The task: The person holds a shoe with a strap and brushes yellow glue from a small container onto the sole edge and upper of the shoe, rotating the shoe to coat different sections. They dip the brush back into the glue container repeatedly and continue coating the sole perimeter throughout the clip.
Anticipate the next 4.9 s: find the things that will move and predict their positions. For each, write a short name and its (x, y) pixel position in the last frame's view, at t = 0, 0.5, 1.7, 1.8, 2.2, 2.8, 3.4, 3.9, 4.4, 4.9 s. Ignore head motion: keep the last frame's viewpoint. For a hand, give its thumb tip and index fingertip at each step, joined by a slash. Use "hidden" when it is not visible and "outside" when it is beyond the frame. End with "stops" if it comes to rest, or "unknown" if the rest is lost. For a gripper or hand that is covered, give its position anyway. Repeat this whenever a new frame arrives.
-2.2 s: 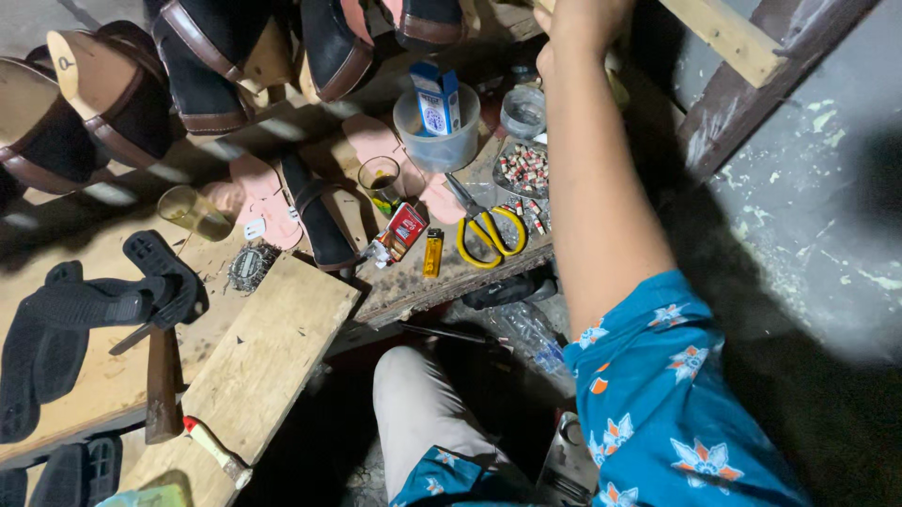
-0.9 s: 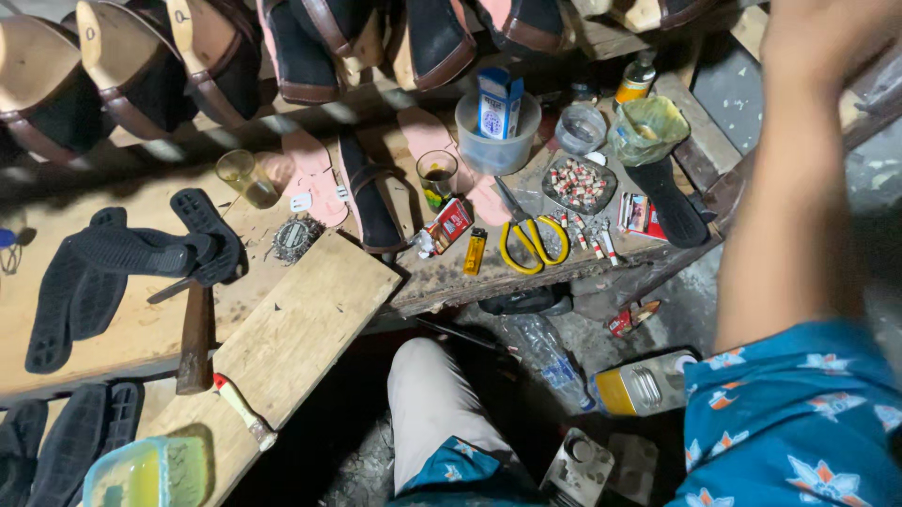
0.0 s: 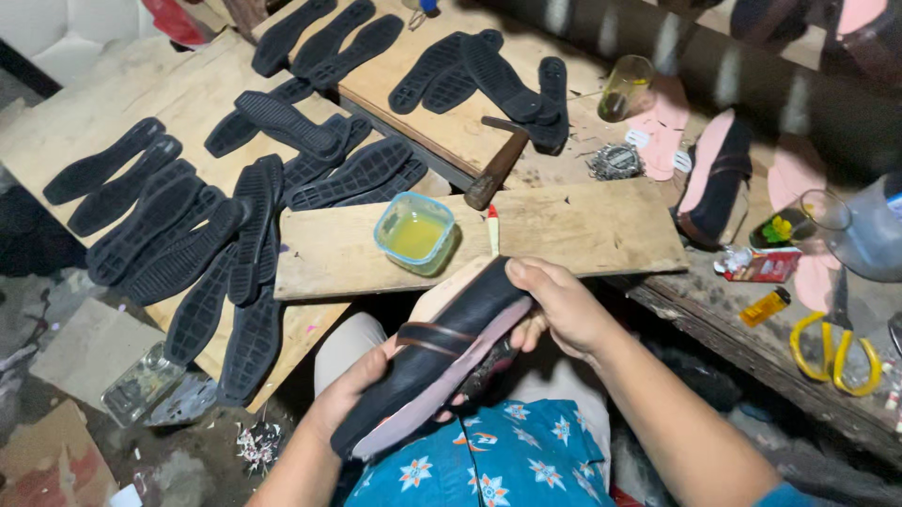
black shoe with brown strap on a last: (434, 359) (350, 343) (350, 341) (355, 342) (360, 340) stops
glue brush with red-tipped handle: (493, 232) (505, 245) (484, 229) (486, 211) (443, 266) (475, 238) (453, 257) (441, 267) (435, 277) (436, 298)
left hand: (371, 346)/(443, 335) (304, 347)/(374, 315) (304, 330)/(371, 313) (309, 331)/(377, 316) (319, 331)/(381, 315) (328, 340)/(363, 303) (332, 338)/(360, 299) (335, 337)/(355, 294) (334, 334)/(358, 297) (330, 330)/(356, 298)
right hand: (526, 267)/(505, 282) (501, 244)/(522, 216) (489, 217)/(487, 222) (493, 212)/(492, 204) (443, 274)/(444, 257) (475, 249)/(477, 234) (449, 271)/(454, 250) (436, 280)/(442, 259) (429, 290)/(437, 271) (432, 313)/(437, 293)

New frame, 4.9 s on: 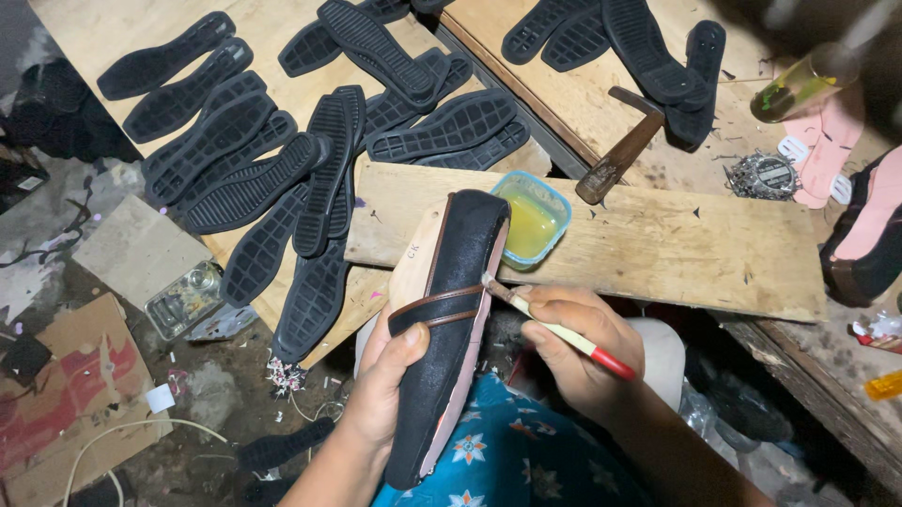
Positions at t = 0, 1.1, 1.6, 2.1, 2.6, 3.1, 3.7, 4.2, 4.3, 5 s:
black shoe with brown strap on a last: (445, 332) (445, 330) (446, 329) (449, 325) (442, 320) (432, 319) (441, 322) (444, 317) (445, 316) (438, 309)
glue brush with red-tipped handle: (558, 328) (566, 315) (557, 329) (564, 325) (540, 359) (538, 205) (573, 274) (547, 329) stops
left hand: (419, 328)/(440, 286) (416, 326)/(440, 285) (416, 317)/(445, 291) (418, 316)/(447, 289) (415, 310)/(441, 283) (395, 308)/(433, 287) (401, 304)/(463, 304) (415, 310)/(443, 276) (416, 310)/(443, 276) (424, 317)/(428, 271)
right hand: (531, 328)/(544, 308) (542, 318)/(547, 300) (531, 329)/(541, 308) (538, 326)/(550, 306) (516, 358)/(521, 332) (524, 220)/(533, 207) (558, 285)/(550, 270) (523, 334)/(535, 308) stops

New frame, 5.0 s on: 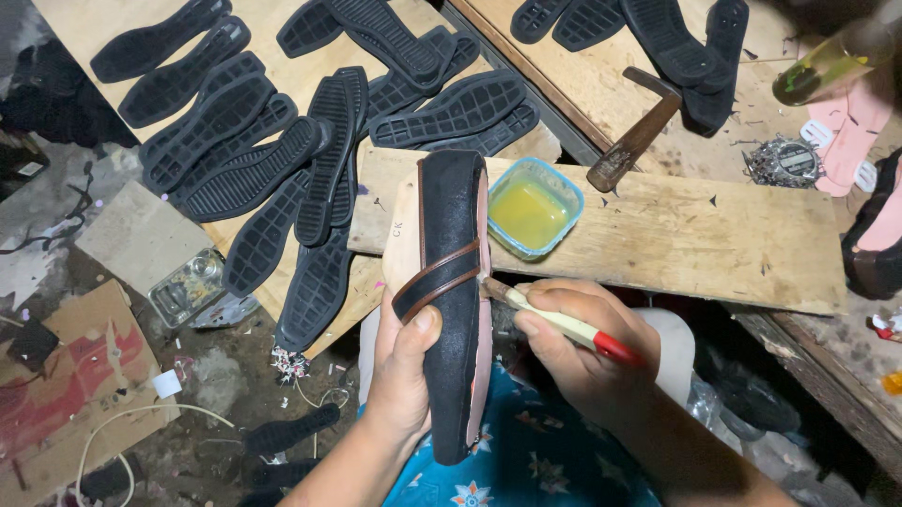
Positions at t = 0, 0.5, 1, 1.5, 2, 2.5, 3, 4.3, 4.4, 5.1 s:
black shoe with brown strap on a last: (444, 301) (441, 294) (441, 290) (438, 283) (444, 280) (445, 277) (439, 272) (431, 268) (431, 269) (435, 277)
glue brush with red-tipped handle: (562, 323) (570, 297) (572, 316) (567, 322) (580, 328) (573, 310) (571, 322) (557, 359) (557, 361) (574, 320)
left hand: (431, 310)/(433, 262) (419, 309)/(432, 259) (429, 312)/(428, 252) (428, 304)/(427, 252) (423, 301)/(430, 246) (436, 306)/(429, 246) (434, 301)/(428, 245) (423, 273)/(415, 242) (421, 271)/(414, 242) (426, 265)/(423, 246)
right hand: (527, 324)/(543, 298) (538, 305)/(548, 286) (539, 316)/(553, 292) (532, 327)/(546, 301) (528, 331)/(534, 305) (521, 308)/(532, 282) (520, 319)/(527, 293) (503, 360)/(514, 327) (503, 364)/(514, 329) (522, 321)/(529, 296)

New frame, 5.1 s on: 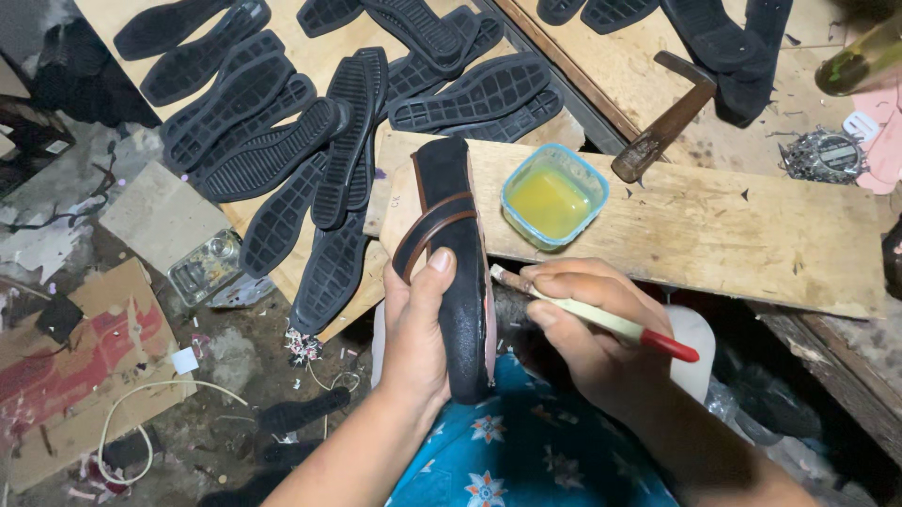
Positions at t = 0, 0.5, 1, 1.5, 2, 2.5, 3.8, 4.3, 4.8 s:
black shoe with brown strap on a last: (451, 265) (449, 261) (446, 260) (455, 263) (461, 266) (426, 300) (374, 259) (380, 250) (384, 268)
glue brush with red-tipped handle: (593, 314) (580, 326) (584, 358) (607, 364) (573, 349) (613, 210) (580, 178) (570, 175) (665, 209)
left hand: (443, 253)/(439, 233) (440, 251)/(435, 228) (437, 248)/(431, 231) (439, 268)/(450, 230) (441, 287)/(455, 234) (350, 258)/(444, 242) (444, 309)/(330, 222) (448, 290)/(338, 211) (451, 309)/(341, 231)
right hand: (539, 314)/(547, 288) (527, 322)/(534, 295) (525, 356)/(538, 325) (542, 361)/(549, 333) (523, 343)/(535, 318) (558, 273)/(612, 179) (564, 202)/(563, 181) (555, 196)/(561, 181) (626, 219)/(627, 203)

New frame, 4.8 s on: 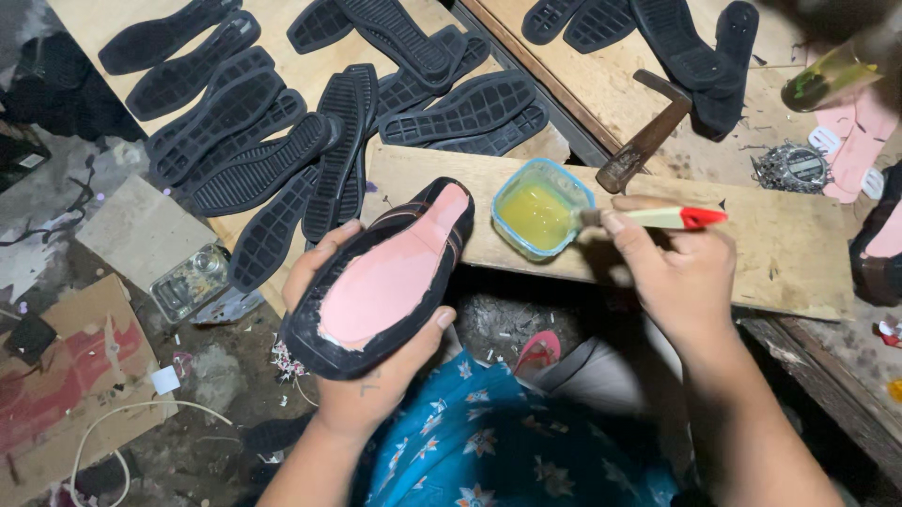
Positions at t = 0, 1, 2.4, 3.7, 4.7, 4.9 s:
black shoe with brown strap on a last: (381, 279) (443, 264) (453, 270) (458, 280) (465, 284) (469, 293)
glue brush with red-tipped handle: (648, 218) (611, 342) (604, 322) (620, 360) (618, 410) (617, 409)
left hand: (446, 319)/(337, 244) (483, 298)/(432, 260) (495, 313)/(462, 268) (496, 312)/(467, 255) (496, 316)/(464, 247) (500, 315)/(463, 245)
right hand: (612, 228)/(613, 213) (547, 332)/(549, 305) (549, 329)/(550, 300) (557, 354)/(566, 321) (546, 380)/(554, 350) (546, 382)/(559, 354)

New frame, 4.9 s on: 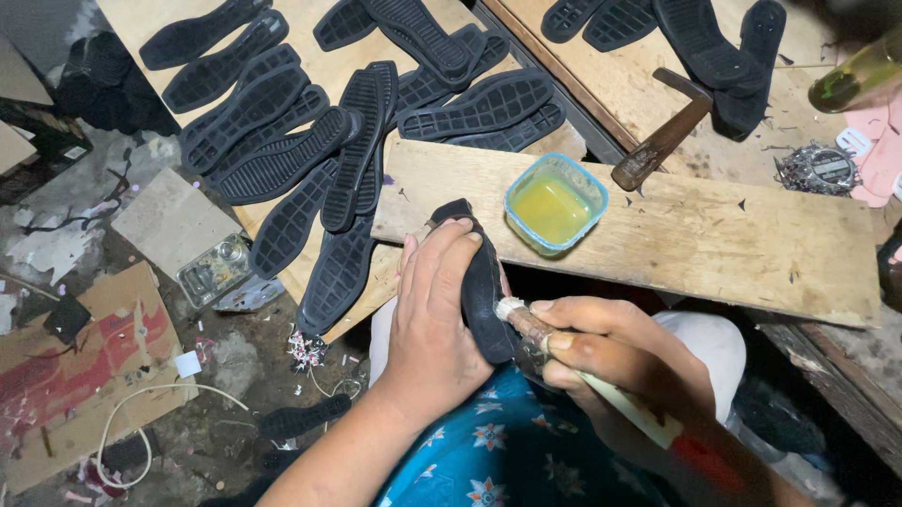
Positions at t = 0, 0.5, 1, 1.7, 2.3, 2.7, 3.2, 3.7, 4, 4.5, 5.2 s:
black shoe with brown strap on a last: (478, 282) (500, 339) (501, 331) (499, 324) (497, 321) (506, 327) (500, 321) (494, 314) (488, 311) (461, 291) (489, 290)
glue brush with red-tipped handle: (620, 399) (676, 400) (656, 382) (641, 371) (642, 383) (637, 362) (628, 369) (622, 377) (619, 378) (575, 175) (655, 224)
left hand: (509, 305)/(473, 234) (531, 377)/(485, 265) (536, 382)/(490, 264) (534, 384)/(491, 266) (537, 383)/(498, 274) (543, 391)/(500, 270) (540, 380)/(499, 273) (540, 373)/(499, 287) (535, 372)/(493, 278) (489, 339)/(433, 234) (507, 336)/(458, 204)
right hand: (550, 371)/(564, 342) (599, 390)/(614, 353) (577, 366)/(584, 339) (566, 353)/(571, 327) (569, 366)/(575, 343) (566, 346)/(578, 322) (561, 355)/(568, 330) (555, 356)/(560, 336) (552, 356)/(559, 338) (556, 197)/(571, 181) (626, 227)/(616, 218)

